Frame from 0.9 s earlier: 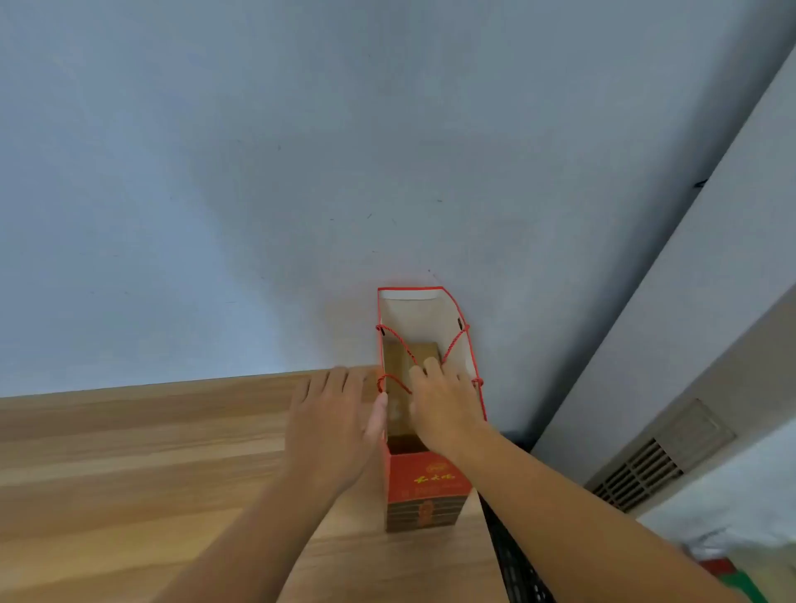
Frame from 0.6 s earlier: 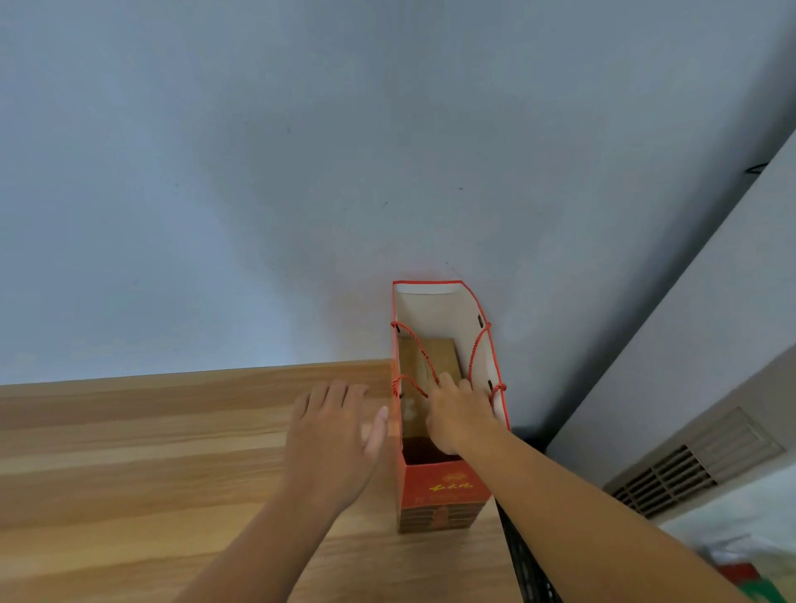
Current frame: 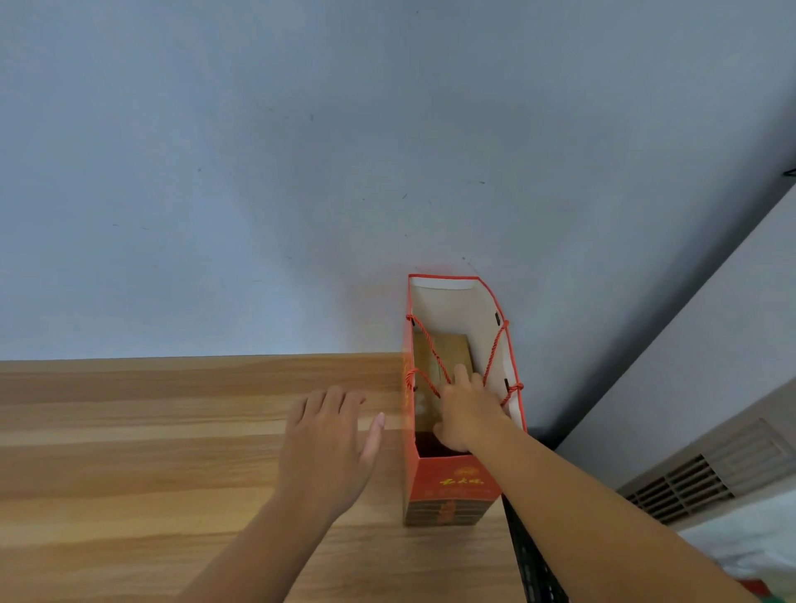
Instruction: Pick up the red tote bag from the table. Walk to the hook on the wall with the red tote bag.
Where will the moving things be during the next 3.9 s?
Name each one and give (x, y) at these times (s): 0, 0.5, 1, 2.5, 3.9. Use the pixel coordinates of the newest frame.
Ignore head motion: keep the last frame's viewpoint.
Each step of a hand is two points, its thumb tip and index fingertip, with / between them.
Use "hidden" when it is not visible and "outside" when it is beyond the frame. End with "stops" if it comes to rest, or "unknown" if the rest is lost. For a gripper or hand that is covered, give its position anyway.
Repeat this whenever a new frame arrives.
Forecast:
red paper tote bag with rope handles: (458, 408) (450, 421) (419, 462) (265, 586) hidden
left hand: (379, 420)/(362, 408) (402, 391)/(381, 394) (481, 361)/(429, 347) (203, 421)/(214, 416) unknown
right hand: (443, 424)/(444, 394) (469, 310)/(457, 309) (453, 304)/(447, 304) (303, 385)/(304, 379) unknown

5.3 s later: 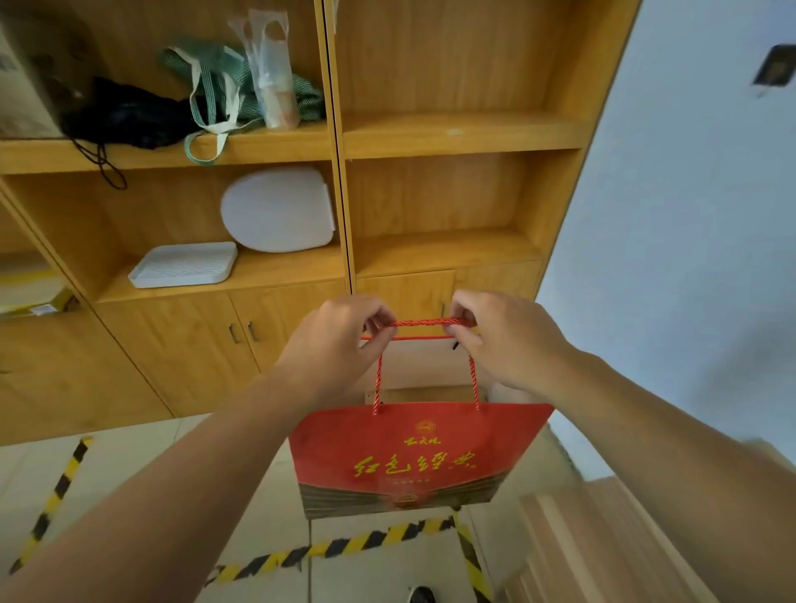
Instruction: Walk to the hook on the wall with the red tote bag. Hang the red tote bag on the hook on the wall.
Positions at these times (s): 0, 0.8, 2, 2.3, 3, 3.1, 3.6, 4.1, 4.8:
red paper tote bag with rope handles: (413, 435) (414, 250) (547, 216) (570, 220) (644, 189) (649, 179) (657, 160) (662, 167) (659, 173)
left hand: (392, 330)/(395, 327) (406, 198)/(406, 197) (570, 169)/(570, 163) (607, 165)/(608, 160) (673, 155)/(674, 149) (678, 145)/(681, 143) (702, 114)/(706, 107) (730, 93)/(727, 92) (714, 118)/(716, 120)
right hand: (442, 324)/(454, 329) (434, 191)/(441, 193) (614, 168)/(617, 172) (651, 171)/(653, 177) (718, 158)/(721, 162) (724, 153)/(725, 155) (737, 113)/(738, 116) (767, 92)/(769, 97) (740, 109)/(735, 130)

